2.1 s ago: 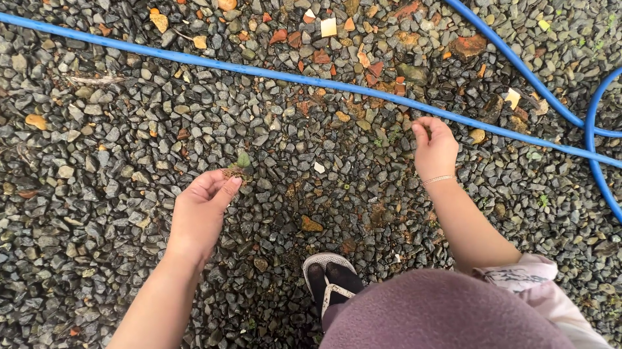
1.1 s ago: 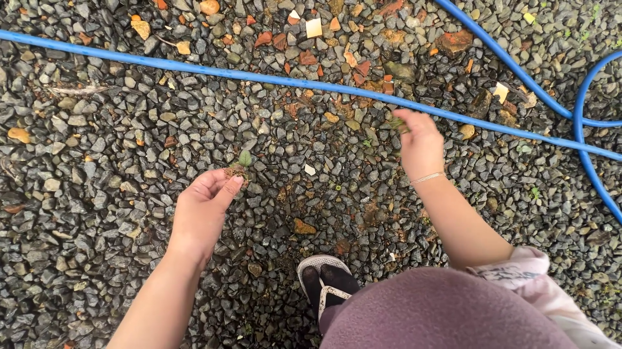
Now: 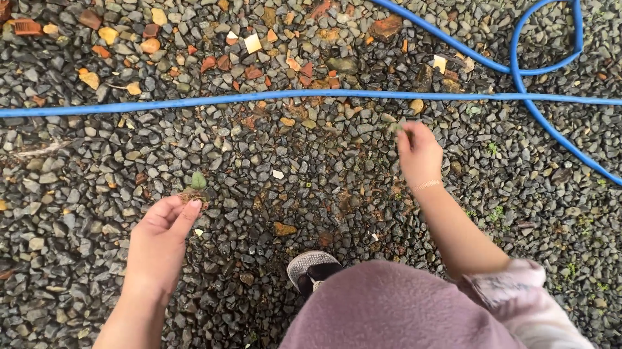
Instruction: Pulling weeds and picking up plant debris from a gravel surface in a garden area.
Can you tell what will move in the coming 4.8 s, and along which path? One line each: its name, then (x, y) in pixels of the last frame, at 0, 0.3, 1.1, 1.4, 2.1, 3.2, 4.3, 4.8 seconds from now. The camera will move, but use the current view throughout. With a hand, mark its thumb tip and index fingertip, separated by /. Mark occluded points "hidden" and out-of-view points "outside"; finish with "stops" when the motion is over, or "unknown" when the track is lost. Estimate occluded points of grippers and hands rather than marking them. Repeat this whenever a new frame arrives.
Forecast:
weed clump with roots and a green leaf: (195, 192) (202, 198) (214, 189) (218, 188) (221, 186) (220, 189) (219, 190) (228, 191)
bunch of small green weed sprigs: (398, 129) (392, 138) (380, 159) (361, 163) (359, 170) (419, 160) (400, 195) (403, 197)
left hand: (198, 205)/(200, 209) (205, 207)/(206, 213) (216, 201)/(218, 204) (219, 200)/(220, 203) (224, 197)/(225, 199) (222, 200)/(222, 204) (221, 201)/(221, 202) (229, 201)/(231, 198)
right hand: (398, 133)/(395, 131) (386, 167)/(382, 156) (373, 162)/(373, 159) (355, 168)/(363, 157) (358, 173)/(359, 167) (423, 159)/(423, 156) (402, 203)/(399, 194) (413, 200)/(404, 200)

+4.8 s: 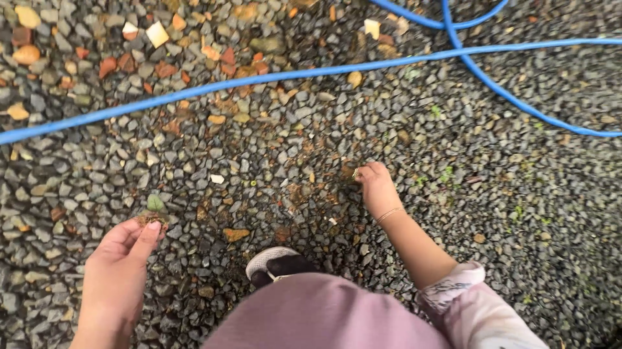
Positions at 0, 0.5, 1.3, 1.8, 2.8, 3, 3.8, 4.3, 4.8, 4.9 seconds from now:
weed clump with roots and a green leaf: (153, 214) (133, 203) (160, 189) (153, 186) (155, 192) (161, 192) (167, 189) stops
bunch of small green weed sprigs: (357, 174) (448, 186) (424, 177) (431, 177) (446, 104) (444, 105) (465, 91) (432, 70) (421, 71) (420, 72)
left hand: (155, 226)/(158, 221) (137, 216)/(136, 212) (163, 199)/(159, 198) (157, 196)/(151, 196) (160, 203)/(159, 203) (163, 203)/(159, 201) (170, 197)/(166, 198) stops
right hand: (367, 177)/(358, 177) (441, 183)/(441, 180) (418, 177)/(421, 178) (425, 176)/(428, 176) (436, 103)/(442, 105) (432, 107)/(441, 105) (458, 92)/(456, 92) (426, 66)/(429, 64) (415, 69)/(416, 72) (417, 69)/(417, 70)

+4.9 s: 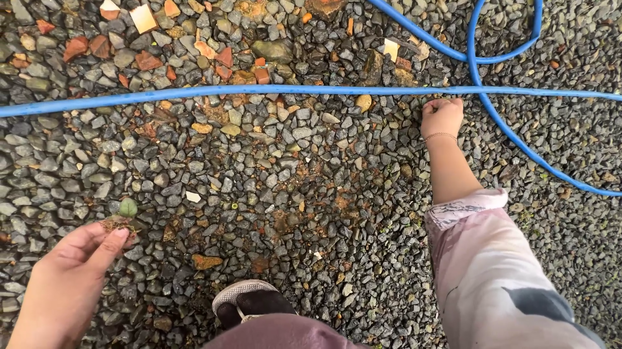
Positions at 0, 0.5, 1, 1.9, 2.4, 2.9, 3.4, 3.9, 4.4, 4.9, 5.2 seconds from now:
weed clump with roots and a green leaf: (121, 219) (123, 221) (123, 223) (123, 226) (138, 219) (129, 224) (135, 223) (139, 221) (135, 222) (137, 222) (130, 223)
bunch of small green weed sprigs: (431, 108) (435, 105) (436, 94) (477, 143) (466, 232) (481, 233) (456, 224) stops
left hand: (125, 233)/(121, 231) (125, 234)/(125, 234) (125, 237)/(124, 234) (124, 241)/(119, 238) (140, 232)/(132, 231) (135, 238)/(131, 238) (139, 236)/(137, 236) (140, 235)/(136, 232) (136, 235)/(132, 233) stops
right hand: (428, 104)/(428, 105) (424, 102)/(430, 103) (428, 105)/(429, 102) (465, 138)/(465, 140) (462, 229)/(458, 222) (482, 231)/(479, 225) (450, 219)/(461, 215) (448, 219)/(453, 214) (452, 224)/(456, 220) stops

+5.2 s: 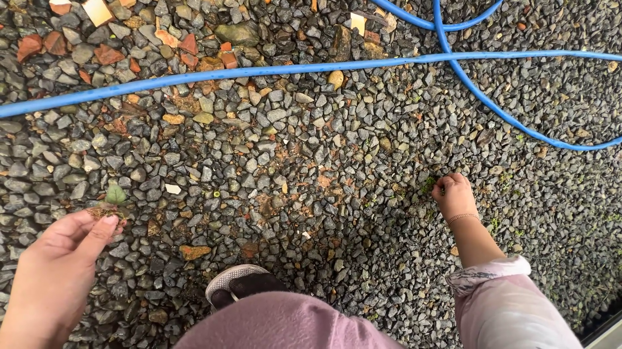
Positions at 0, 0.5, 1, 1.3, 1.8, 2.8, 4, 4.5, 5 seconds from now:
weed clump with roots and a green leaf: (110, 207) (117, 207) (124, 206) (124, 204) (124, 204) (124, 202) (123, 202) (132, 202) (135, 202)
bunch of small green weed sprigs: (440, 187) (440, 186) (437, 189) (438, 187) (439, 185) (482, 202) (487, 194) (423, 211) (429, 209)
left hand: (114, 220)/(113, 217) (120, 217)/(119, 220) (127, 216)/(126, 220) (126, 215)/(130, 223) (127, 215)/(128, 222) (127, 215)/(127, 215) (125, 214)/(127, 219) (135, 215)/(130, 213) (138, 215)/(135, 211)
right hand: (433, 188)/(437, 184) (429, 193)/(436, 178) (421, 196)/(430, 180) (426, 193)/(429, 183) (430, 188)/(429, 184) (471, 196)/(474, 193) (479, 197)/(484, 187) (405, 207)/(423, 202) (416, 207)/(419, 205)

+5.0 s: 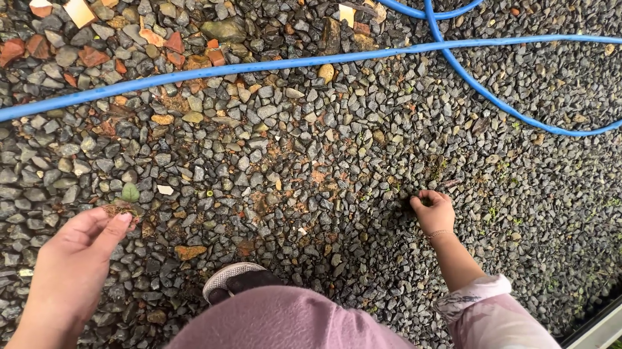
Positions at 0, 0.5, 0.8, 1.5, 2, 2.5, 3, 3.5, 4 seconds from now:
weed clump with roots and a green leaf: (124, 205) (122, 205) (113, 205) (128, 199) (130, 195) (138, 204) (144, 200) (129, 196) (136, 201)
bunch of small green weed sprigs: (425, 201) (418, 205) (416, 203) (464, 231) (487, 233) (484, 181) (484, 181) (504, 199) (394, 199)
left hand: (128, 218)/(125, 214) (124, 217)/(121, 214) (117, 218)/(113, 220) (133, 210)/(134, 210) (134, 204)/(126, 204) (142, 212)/(129, 212) (147, 209)/(139, 214) (134, 206)/(126, 206) (138, 212)/(133, 205)
right hand: (411, 200)/(415, 197) (408, 205)/(412, 196) (408, 207)/(412, 198) (454, 236)/(455, 229) (479, 230)/(484, 224) (474, 173)/(483, 175) (475, 182)/(482, 177) (491, 197)/(493, 193) (385, 197)/(383, 189)

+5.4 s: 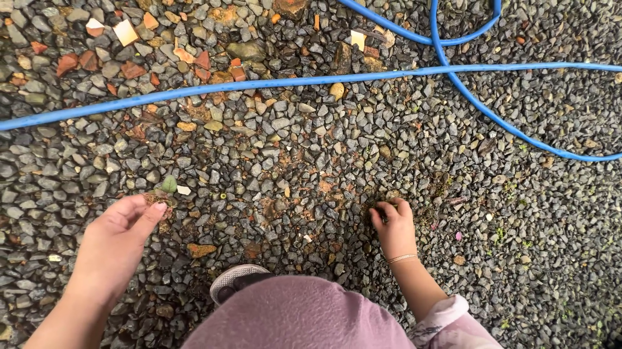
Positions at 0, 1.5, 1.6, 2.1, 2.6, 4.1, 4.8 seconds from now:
weed clump with roots and a green leaf: (162, 196) outside outside hidden hidden hidden hidden
bunch of small green weed sprigs: (381, 212) outside outside hidden hidden hidden hidden
left hand: (161, 207)/(157, 200) outside outside outside outside (301, 170)/(263, 125) (367, 186)/(361, 157)
right hand: (373, 212)/(381, 202) outside outside unknown

